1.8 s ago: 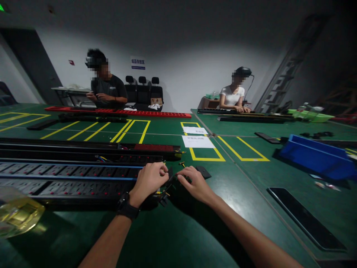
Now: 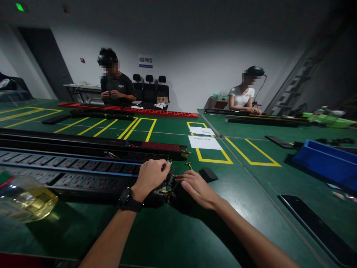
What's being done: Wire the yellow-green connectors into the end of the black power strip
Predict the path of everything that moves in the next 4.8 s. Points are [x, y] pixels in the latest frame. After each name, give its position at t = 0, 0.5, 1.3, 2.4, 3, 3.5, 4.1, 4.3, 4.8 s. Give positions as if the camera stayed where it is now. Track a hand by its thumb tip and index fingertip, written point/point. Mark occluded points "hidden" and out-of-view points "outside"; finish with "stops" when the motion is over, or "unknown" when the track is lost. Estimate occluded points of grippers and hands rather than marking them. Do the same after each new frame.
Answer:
right hand: [182, 182]/[173, 184] [177, 184]/[167, 185] [189, 173]/[186, 173] [177, 184]/[171, 171] [176, 185]/[170, 172] [176, 184]/[169, 171] [178, 180]/[171, 173] [192, 171]/[186, 171] [195, 177]/[194, 179]

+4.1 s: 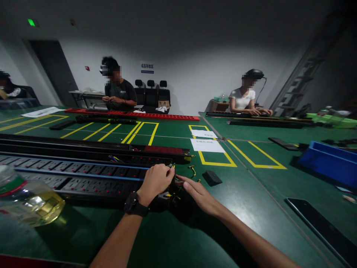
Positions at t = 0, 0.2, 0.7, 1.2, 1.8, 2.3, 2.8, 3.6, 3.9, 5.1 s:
left hand: [173, 168]/[170, 177] [173, 168]/[170, 177] [173, 167]/[170, 177] [172, 165]/[168, 175] [179, 172]/[180, 173] [192, 183]/[192, 181] [170, 163]/[170, 165] stops
right hand: [183, 183]/[175, 176] [196, 174]/[190, 174] [199, 180]/[198, 182] [199, 180]/[196, 180] [191, 177]/[195, 177] [190, 182]/[192, 179] [188, 176]/[187, 178] stops

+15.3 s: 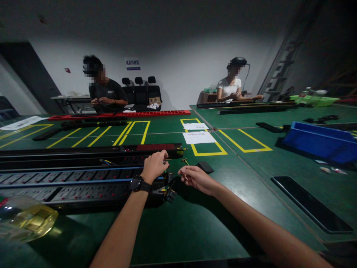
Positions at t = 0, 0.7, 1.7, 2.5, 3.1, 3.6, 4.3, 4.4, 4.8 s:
black plastic end cap: [205, 167] [205, 167] [205, 167] [205, 167] [205, 167] [204, 165] [206, 149] [202, 154] [189, 167]
right hand: [180, 170]/[179, 174] [180, 170]/[179, 174] [180, 170]/[179, 175] [180, 171]/[179, 175] [183, 165]/[182, 170] [203, 176]/[198, 161] [209, 145]/[206, 152] [204, 151]/[204, 155] [189, 166]/[184, 163]

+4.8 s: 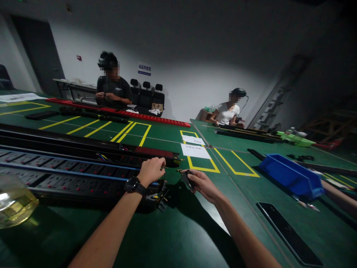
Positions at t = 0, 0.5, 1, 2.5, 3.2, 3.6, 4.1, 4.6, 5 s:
black plastic end cap: [186, 178] [175, 169] [169, 167] [165, 173] stops
short yellow-green wire: [180, 173] hidden hidden hidden [186, 162] [185, 161] [184, 159] [185, 163] [184, 165]
right hand: [186, 176]/[181, 173] [176, 169]/[174, 168] [172, 171]/[169, 169] [179, 172]/[177, 171] [184, 162]/[184, 159] [183, 163]/[185, 158] [183, 159]/[186, 156] [185, 160]/[188, 159] [193, 180]/[193, 174]

